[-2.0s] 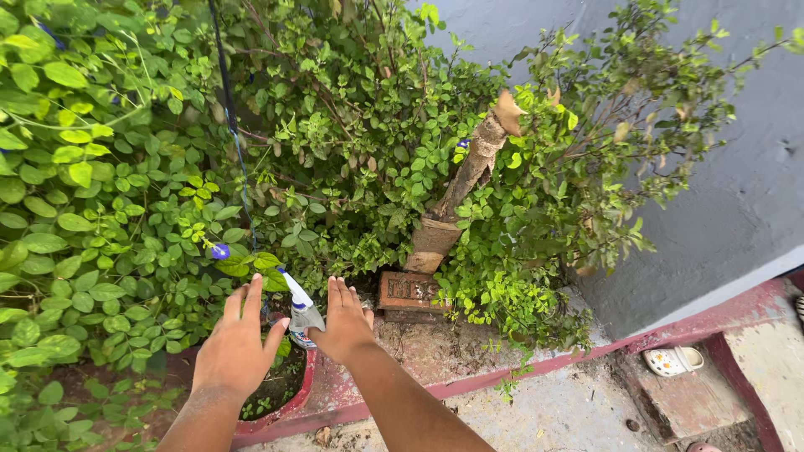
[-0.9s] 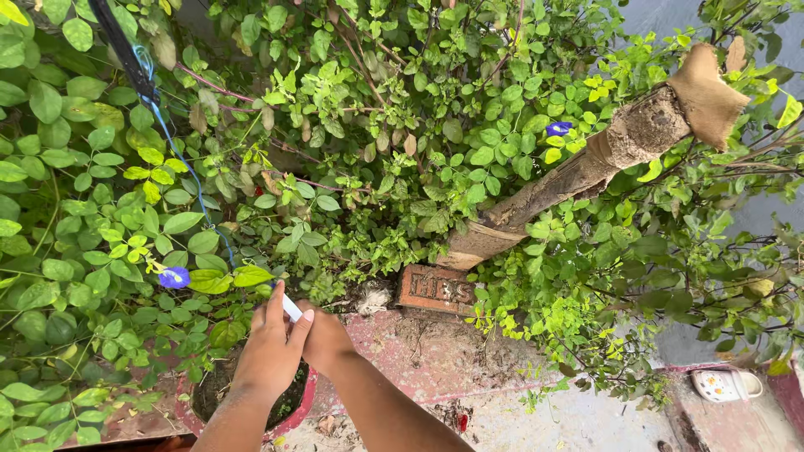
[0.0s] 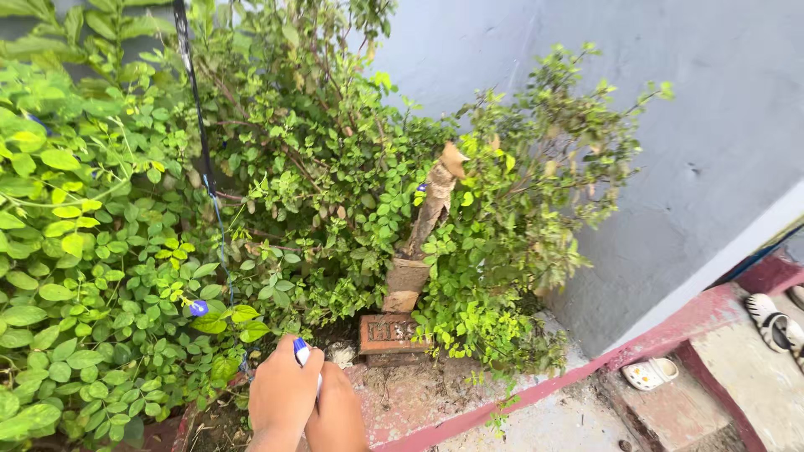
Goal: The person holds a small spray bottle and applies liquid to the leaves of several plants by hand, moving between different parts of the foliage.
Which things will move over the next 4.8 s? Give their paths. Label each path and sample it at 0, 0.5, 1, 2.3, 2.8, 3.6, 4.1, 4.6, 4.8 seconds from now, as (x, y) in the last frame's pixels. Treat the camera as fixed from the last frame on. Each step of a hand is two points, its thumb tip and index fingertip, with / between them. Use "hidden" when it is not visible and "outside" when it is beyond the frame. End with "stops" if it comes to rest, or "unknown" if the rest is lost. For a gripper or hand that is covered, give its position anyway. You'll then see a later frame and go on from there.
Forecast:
white spray bottle with blue nozzle: (312, 369) (368, 446) (538, 438) (584, 358) (591, 346) (596, 327) (618, 324) (619, 320) (616, 318)
left hand: (317, 352)/(298, 347) (381, 371)/(371, 373) (570, 360)/(539, 371) (540, 281)/(511, 268) (528, 274)/(514, 269) (527, 285)/(510, 270) (535, 280)/(515, 266) (545, 284)/(528, 253) (534, 282)/(533, 265)
right hand: (301, 387)/(315, 366) outside/(393, 369) (484, 426)/(527, 343) (572, 369)/(571, 342) (587, 363)/(580, 341) (598, 346)/(590, 328) (618, 345)/(610, 327) (613, 339)/(604, 318) (609, 337)/(601, 314)

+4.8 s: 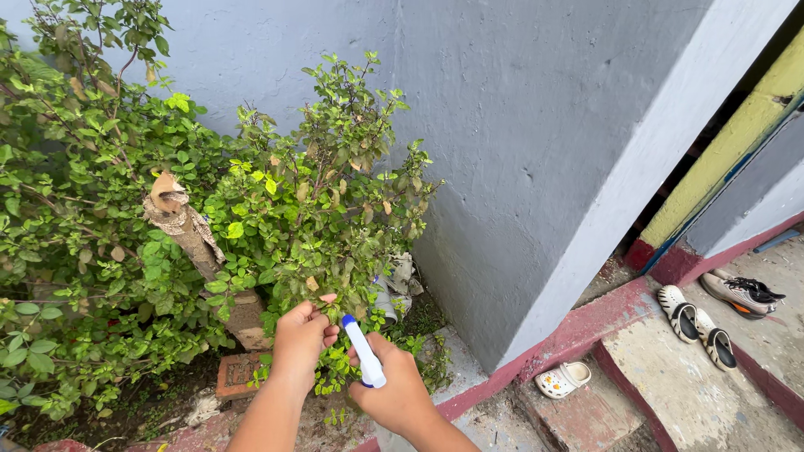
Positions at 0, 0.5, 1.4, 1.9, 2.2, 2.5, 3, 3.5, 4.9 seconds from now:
white spray bottle with blue nozzle: (368, 362) (364, 357) (340, 360) (329, 351) (325, 344) (339, 337) (369, 344) (369, 342) (389, 317)
left hand: (326, 320)/(332, 299) (328, 311)/(328, 301) (285, 325)/(284, 311) (280, 305)/(276, 289) (275, 299)/(270, 284) (270, 305)/(254, 292) (294, 341)/(266, 330) (291, 331)/(272, 323) (325, 322)/(291, 331)
right hand: (355, 387)/(357, 358) (351, 382)/(350, 352) (335, 386)/(328, 362) (319, 375)/(316, 354) (318, 367)/(313, 347) (339, 356)/(330, 339) (374, 363)/(360, 348) (374, 362)/(357, 346) (396, 336)/(384, 323)

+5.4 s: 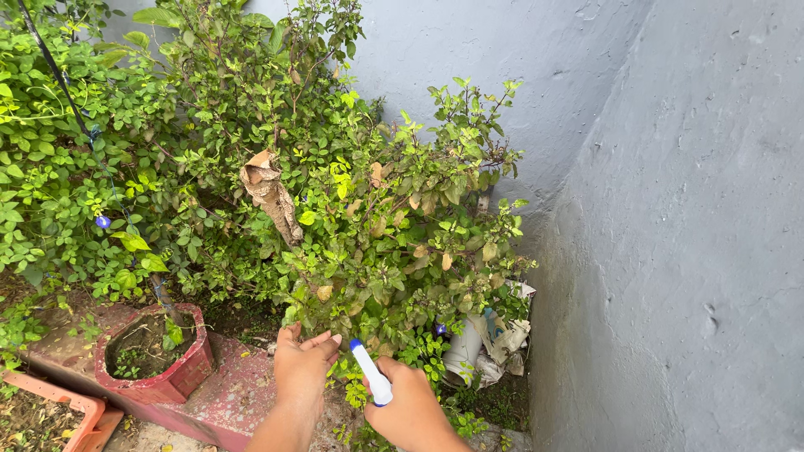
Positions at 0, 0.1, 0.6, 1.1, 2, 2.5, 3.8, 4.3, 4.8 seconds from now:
white spray bottle with blue nozzle: (376, 382) (377, 381) (375, 390) (376, 398) (376, 395) (367, 394) (371, 376) (378, 383) (379, 392)
left hand: (334, 340)/(300, 322) (334, 340)/(299, 322) (332, 341)/(300, 322) (332, 342)/(299, 326) (332, 345)/(299, 327) (321, 334)/(309, 326) (312, 336)/(312, 329) (341, 349)/(309, 330) (333, 344)/(306, 332)
right hand: (372, 405)/(371, 384) (371, 405)/(371, 384) (369, 416)/(370, 388) (372, 423)/(375, 398) (371, 421)/(372, 397) (361, 421)/(364, 390) (364, 401)/(368, 370) (371, 406)/(374, 377) (371, 420)/(370, 390)

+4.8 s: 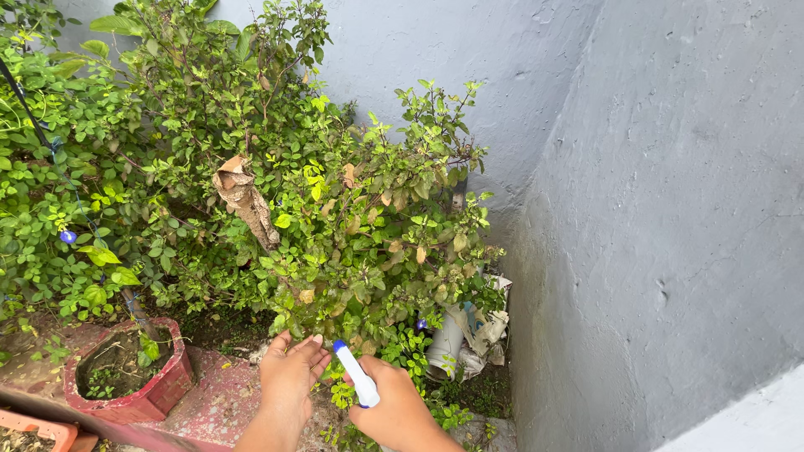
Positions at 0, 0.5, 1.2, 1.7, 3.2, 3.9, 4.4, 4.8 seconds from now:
white spray bottle with blue nozzle: (362, 383) (358, 395) (378, 352) (389, 347) (397, 338) (388, 349) stops
left hand: (316, 342)/(288, 333) (320, 338)/(304, 324) (329, 316)/(322, 306) (355, 274)/(335, 272) (353, 301)/(350, 282) (355, 305)/(357, 285) (357, 312)/(356, 286) (354, 314)/(352, 289)
right hand: (356, 409)/(353, 382) (357, 420)/(358, 396) (369, 376)/(369, 354) (378, 372)/(380, 353) (388, 360)/(388, 345) (380, 376)/(379, 354) (385, 370)/(386, 350) (384, 373)/(385, 355)

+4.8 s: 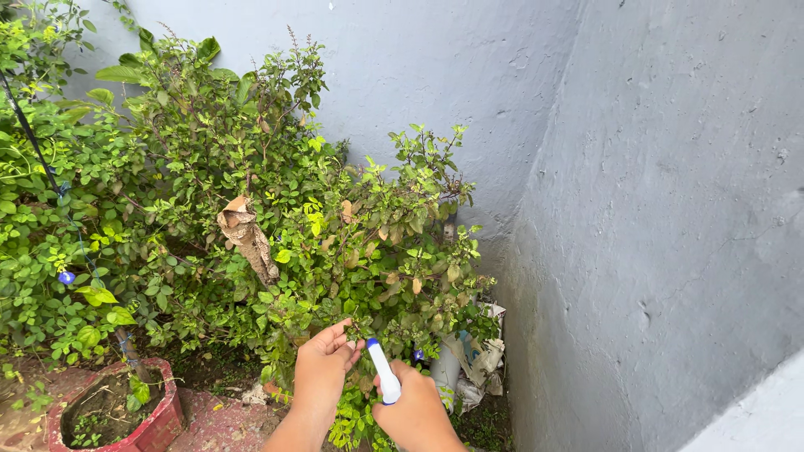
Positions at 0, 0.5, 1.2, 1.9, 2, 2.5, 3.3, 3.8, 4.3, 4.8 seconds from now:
white spray bottle with blue nozzle: (387, 379) (364, 390) (335, 376) (329, 384) (333, 384) (343, 390) (346, 399) (353, 402) (353, 390) (354, 381)
left hand: (351, 346)/(349, 321) (336, 341)/(337, 318) (303, 320)/(297, 302) (303, 327)/(306, 307) (304, 328)/(305, 309) (307, 328)/(303, 310) (310, 340)/(298, 310) (310, 338)/(298, 312) (318, 327)/(305, 312) (318, 317)/(317, 316)
right hand: (382, 405)/(383, 386) (354, 416)/(351, 384) (317, 404)/(321, 380) (321, 412)/(320, 394) (323, 413)/(325, 397) (334, 418)/(337, 403) (342, 425)/(340, 408) (348, 430)/(349, 415) (344, 417)/(344, 404) (346, 409)/(346, 392)

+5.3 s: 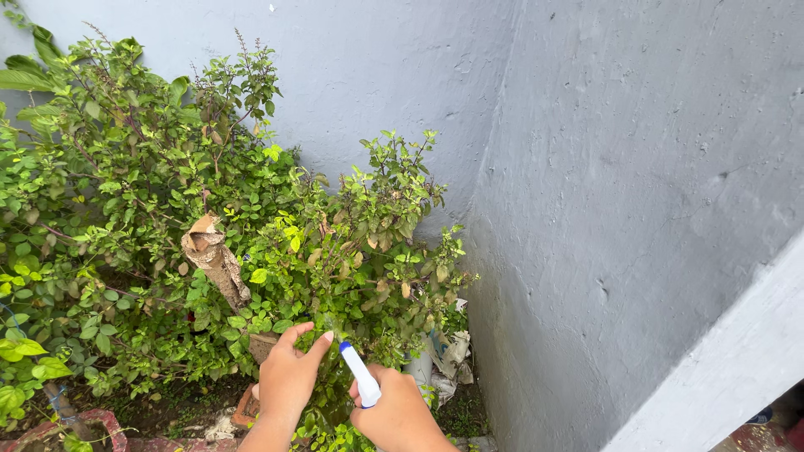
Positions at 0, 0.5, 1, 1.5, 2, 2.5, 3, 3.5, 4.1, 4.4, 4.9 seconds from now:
white spray bottle with blue nozzle: (366, 383) (370, 388) (370, 408) (353, 426) (357, 450) outside outside outside (401, 448) (399, 441) (378, 439)
left hand: (330, 336)/(309, 329) (318, 331)/(315, 331) (280, 327)/(287, 341) (237, 387)/(252, 383) (312, 396)/(292, 389) (298, 409)/(304, 407) (316, 420)/(316, 414) (317, 423)/(313, 414) (320, 422)/(307, 410) (316, 415)/(306, 406) (292, 392)/(248, 388)
right hand: (358, 411)/(359, 399) (362, 419)/(360, 397) (361, 439)/(357, 415) outside/(343, 439) outside outside outside outside outside outside outside/(368, 450)

